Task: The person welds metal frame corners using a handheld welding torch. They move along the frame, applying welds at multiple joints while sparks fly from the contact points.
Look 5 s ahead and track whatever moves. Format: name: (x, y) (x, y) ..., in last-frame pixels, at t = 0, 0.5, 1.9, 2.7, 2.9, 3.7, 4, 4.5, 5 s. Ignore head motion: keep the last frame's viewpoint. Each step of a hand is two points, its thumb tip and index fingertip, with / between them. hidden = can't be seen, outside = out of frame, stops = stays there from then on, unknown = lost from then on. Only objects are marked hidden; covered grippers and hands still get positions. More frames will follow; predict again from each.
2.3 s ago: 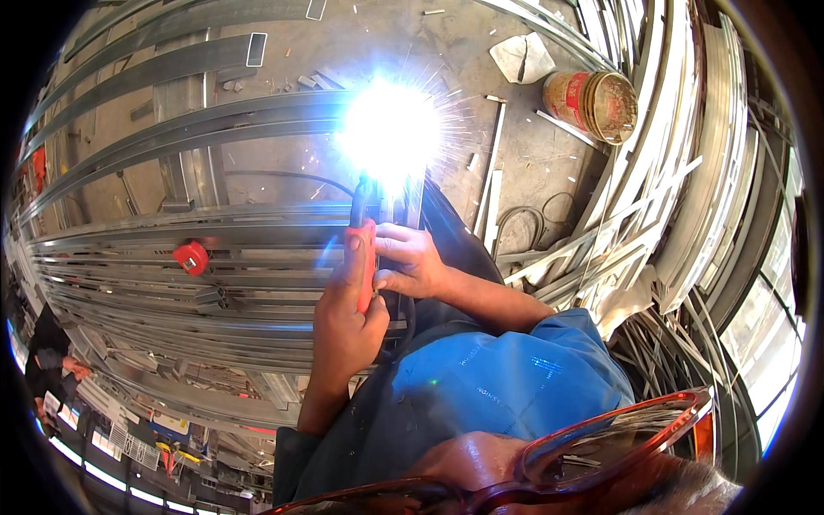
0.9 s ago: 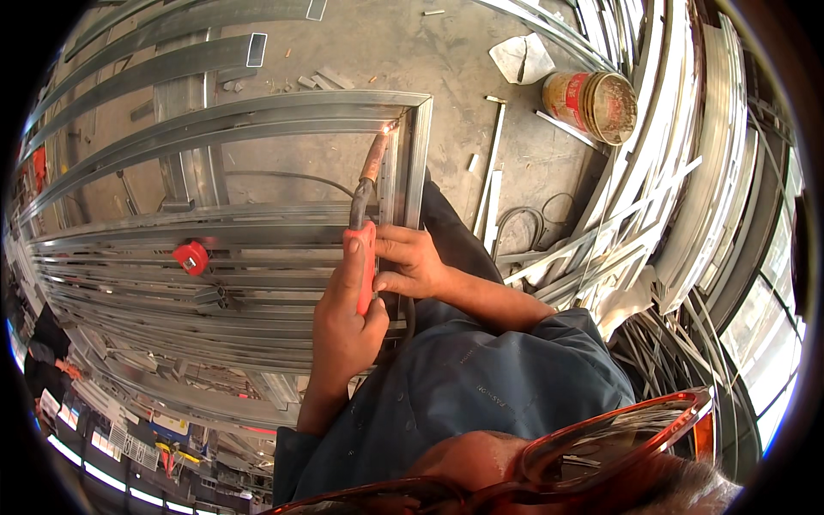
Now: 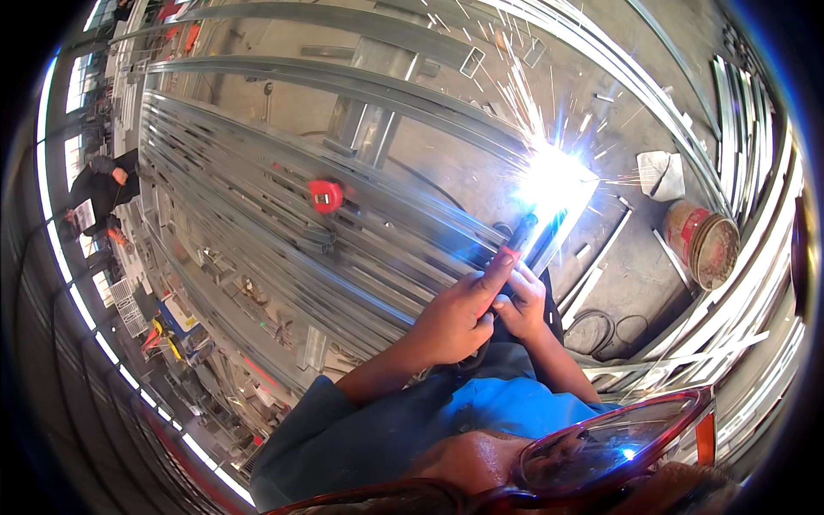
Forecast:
right hand: (484, 301)/(493, 262) (479, 313)/(511, 255) stops

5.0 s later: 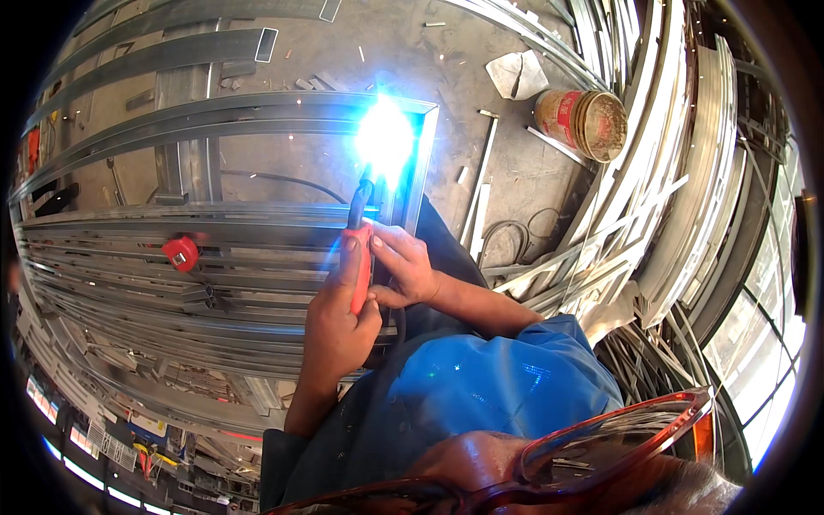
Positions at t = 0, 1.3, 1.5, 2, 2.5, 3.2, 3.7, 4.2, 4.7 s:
left hand: (364, 301)/(349, 234) (366, 296)/(354, 229) (368, 297)/(354, 229) (364, 296)/(352, 229) (366, 297)/(354, 227) (366, 298)/(353, 230) (364, 294)/(352, 226) (364, 299)/(348, 232) (362, 302)/(332, 240)
right hand: (364, 294)/(370, 235) (364, 290)/(372, 233) (364, 291)/(373, 233) (365, 291)/(372, 232) (365, 288)/(373, 231) (363, 291)/(372, 234) (365, 286)/(372, 230) (364, 287)/(371, 231) (390, 304)/(382, 234)

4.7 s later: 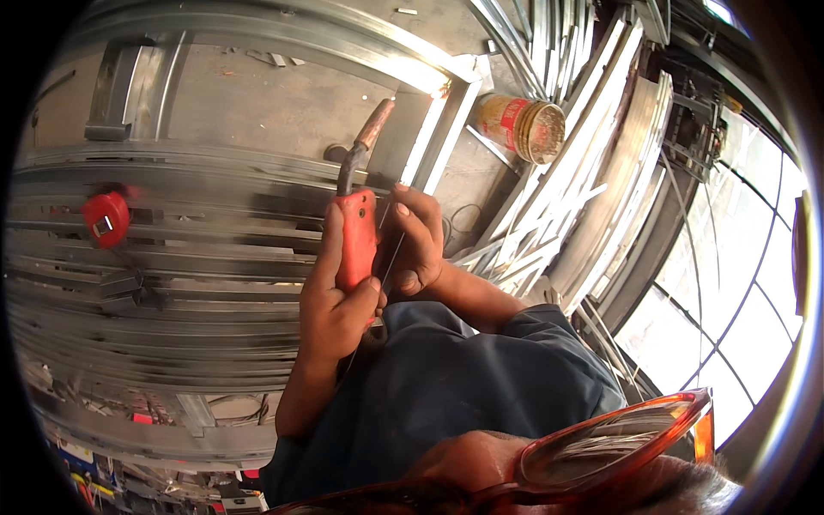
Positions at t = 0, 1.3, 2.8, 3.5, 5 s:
welding torch with red handle: (354, 203) (384, 181) stops
left hand: (365, 285)/(329, 206) (378, 261)/(363, 175) stops
right hand: (403, 285)/(397, 203) (393, 265)/(397, 191) stops

